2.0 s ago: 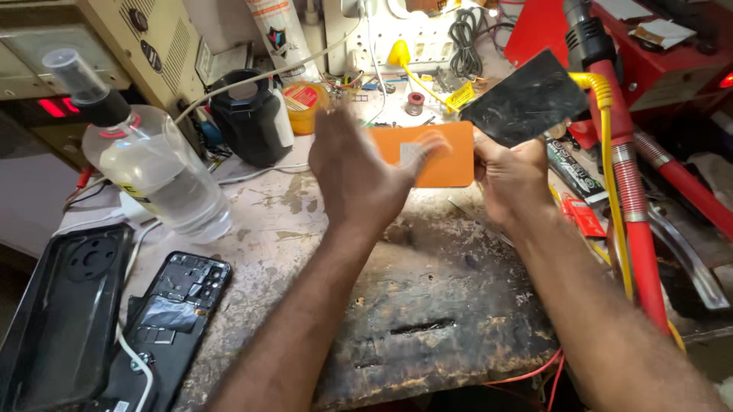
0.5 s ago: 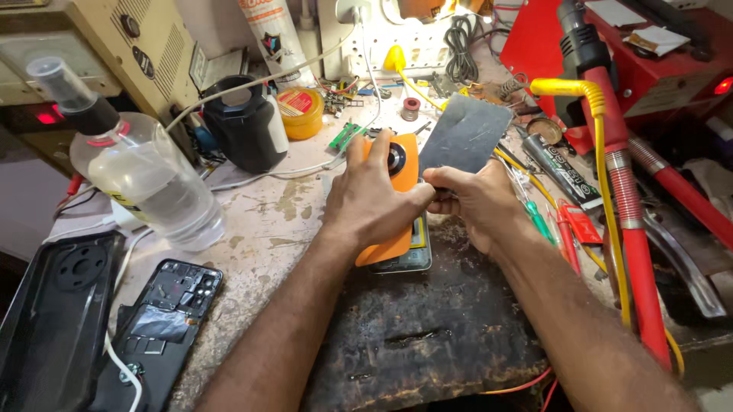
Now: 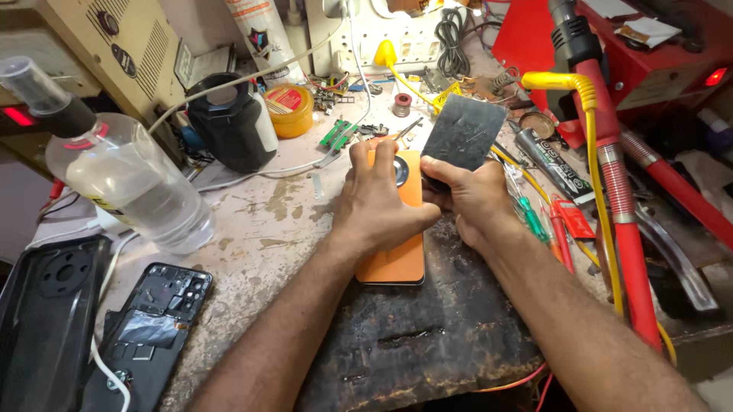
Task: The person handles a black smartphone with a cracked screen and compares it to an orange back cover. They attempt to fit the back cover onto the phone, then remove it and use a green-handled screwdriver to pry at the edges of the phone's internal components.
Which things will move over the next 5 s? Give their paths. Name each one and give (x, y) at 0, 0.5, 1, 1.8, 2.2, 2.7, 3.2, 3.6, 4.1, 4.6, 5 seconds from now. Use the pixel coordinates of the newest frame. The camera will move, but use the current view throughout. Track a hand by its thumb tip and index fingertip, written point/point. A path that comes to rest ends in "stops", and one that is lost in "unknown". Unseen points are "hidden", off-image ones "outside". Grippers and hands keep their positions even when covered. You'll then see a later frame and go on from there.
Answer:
thin scratched black screen sheet: (460, 140) (465, 138) (467, 127) (473, 123) (474, 118) (470, 120) (468, 107) (470, 110) (466, 110) (464, 111) (453, 110)
left hand: (432, 210)/(390, 139) (436, 220)/(389, 143) (442, 223)/(399, 146) (425, 200)/(362, 157) (422, 208)/(367, 155) (422, 213)/(374, 157) (436, 228)/(394, 168) (434, 232)/(395, 169) (439, 239)/(403, 179) stops
right hand: (426, 161)/(424, 158) (429, 159)/(429, 160) (432, 152)/(436, 153) (434, 153)/(432, 150) (435, 154)/(441, 149) (436, 158)/(441, 147) (436, 152)/(444, 138) (436, 152)/(442, 143) (435, 152)/(439, 142) stops

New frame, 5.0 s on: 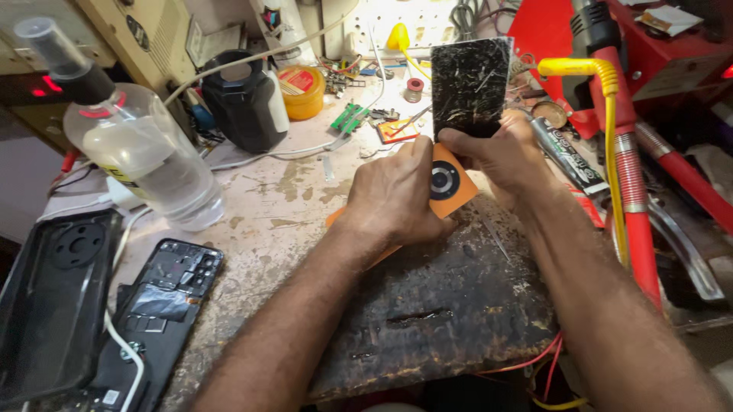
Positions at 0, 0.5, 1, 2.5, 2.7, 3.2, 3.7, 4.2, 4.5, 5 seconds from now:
smartphone with orange back cover: (404, 206) (406, 212) (401, 198) (392, 139) (395, 140) (394, 138) (395, 135) (398, 140) (399, 139) (409, 139)
thin scratched black screen sheet: (471, 92) (460, 113) (467, 111) (423, 127) stops
left hand: (449, 220)/(421, 158) (445, 238)/(427, 175) (456, 193)/(437, 158) (406, 133)/(353, 37) (386, 124)/(361, 55) (374, 98)/(355, 46) (380, 93)/(371, 46) (383, 95)/(374, 51) (382, 96)/(374, 55) (395, 95)/(381, 47)
right hand: (447, 136)/(451, 121) (454, 126)/(443, 131) (448, 134)/(460, 119) (416, 186)/(399, 140) (415, 190)/(398, 138) (420, 184)/(402, 135) (415, 189)/(402, 135) (418, 188)/(404, 125) (419, 189)/(404, 130) (432, 169)/(397, 133)

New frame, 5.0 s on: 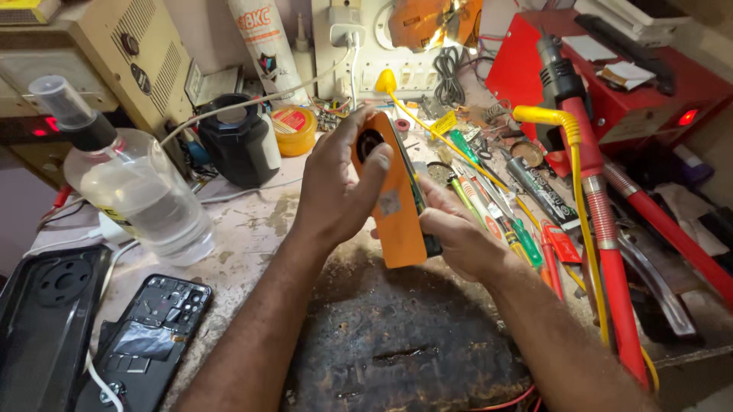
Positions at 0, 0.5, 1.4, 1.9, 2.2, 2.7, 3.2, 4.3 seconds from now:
smartphone with orange back cover: (393, 190) (391, 190) (386, 204) (395, 209) (403, 212) (414, 218) (411, 215) (418, 217)
left hand: (379, 151)/(366, 109) (316, 139)/(393, 134) (339, 146)/(382, 133) (353, 148)/(408, 161) (365, 150)/(418, 158) (369, 155)/(433, 168) (382, 155)/(434, 168) (375, 155)/(440, 170)
right hand: (414, 218)/(382, 183) (415, 204)/(396, 169) (404, 204)/(400, 181) (421, 177)/(417, 180) (436, 167)/(430, 179) (440, 170)/(440, 182) (429, 167)/(434, 150) (439, 150)/(439, 158)

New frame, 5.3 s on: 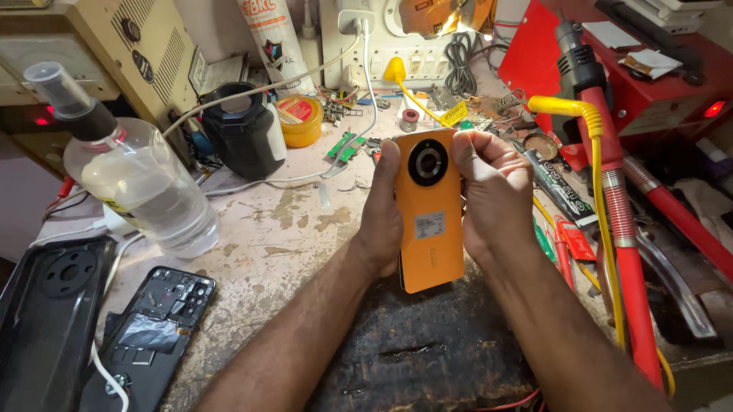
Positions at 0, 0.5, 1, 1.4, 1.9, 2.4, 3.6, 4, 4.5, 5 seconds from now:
smartphone with orange back cover: (428, 211) (419, 213) (422, 219) (421, 217) (423, 222) (424, 219) (425, 219) (423, 218) (418, 214) (413, 216)
left hand: (382, 146)/(453, 153) (373, 145)/(445, 165) (378, 148)/(448, 173) (380, 148)/(447, 173) (386, 151)/(449, 174) (385, 149)/(450, 177) (387, 145)/(450, 170) (386, 146)/(445, 170) (380, 145)/(446, 180) (379, 144)/(445, 182)
right hand: (459, 135)/(452, 141) (453, 141)/(442, 148) (452, 142)/(443, 148) (454, 140)/(444, 146) (439, 143)/(435, 149) (444, 139)/(438, 142) (435, 138)/(431, 148) (429, 141)/(424, 145) (425, 137)/(427, 140) (429, 142)/(423, 142)

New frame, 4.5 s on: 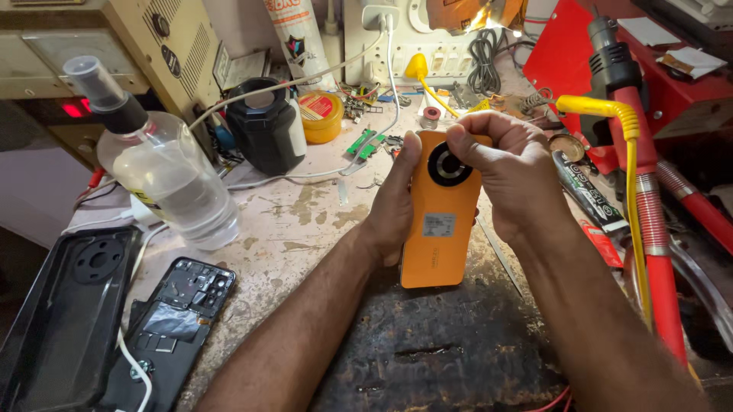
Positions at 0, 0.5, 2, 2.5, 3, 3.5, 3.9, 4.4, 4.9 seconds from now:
smartphone with orange back cover: (441, 209) (436, 211) (419, 235) (429, 249) (426, 250) (416, 232) (415, 235) (414, 241) (414, 248)
thin scratched black screen sheet: hidden hidden (490, 92) (473, 99) (449, 98) (478, 97) (484, 105) (470, 111) (459, 117)
left hand: (405, 138)/(471, 175) (404, 136)/(470, 177) (402, 148)/(459, 192) (424, 162)/(470, 204) (421, 159)/(473, 207) (414, 184)/(463, 199) (415, 179)/(465, 193) (423, 189)/(466, 207) (433, 239)/(460, 236)
right hand: (452, 130)/(453, 133) (456, 136)/(449, 135) (481, 143)/(476, 135) (459, 158)/(459, 138) (449, 162)/(449, 147) (477, 156)/(473, 143) (471, 162)/(469, 149) (465, 168)/(464, 154) (463, 172)/(467, 153)

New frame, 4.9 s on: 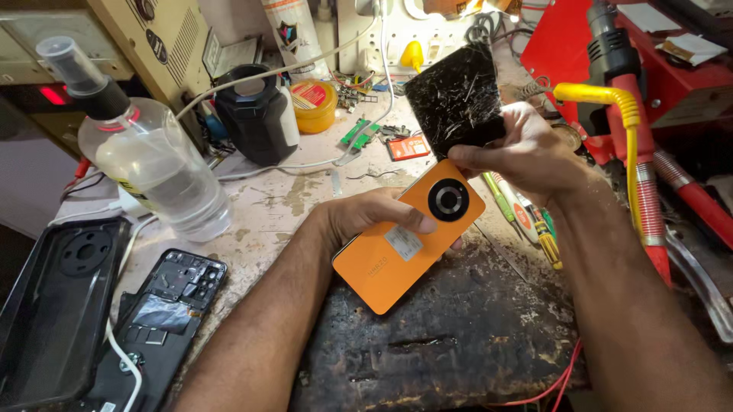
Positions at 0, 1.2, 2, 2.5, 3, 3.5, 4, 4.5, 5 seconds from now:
smartphone with orange back cover: (409, 237) (408, 242) (412, 242) (410, 247) (409, 248) (416, 249) (418, 247) (425, 234) (425, 228)
thin scratched black screen sheet: (456, 102) (440, 115) (431, 124) (424, 134) (431, 140) (400, 155) (406, 170) (464, 138) (443, 148)
left hand: (428, 228)/(456, 225) (429, 238)/(455, 234) (430, 239)/(456, 236) (429, 248)/(454, 247) (430, 250)/(455, 249) (439, 254)/(459, 261) (439, 250)/(462, 249) (421, 236)/(459, 225) (421, 229)/(451, 227)
right hand: (459, 160)/(464, 140) (461, 165)/(457, 154) (462, 173)/(456, 161) (457, 178)/(452, 168) (459, 178)/(463, 172) (429, 191)/(423, 180) (436, 191)/(433, 185) (469, 181)/(460, 172) (463, 180)/(455, 171)

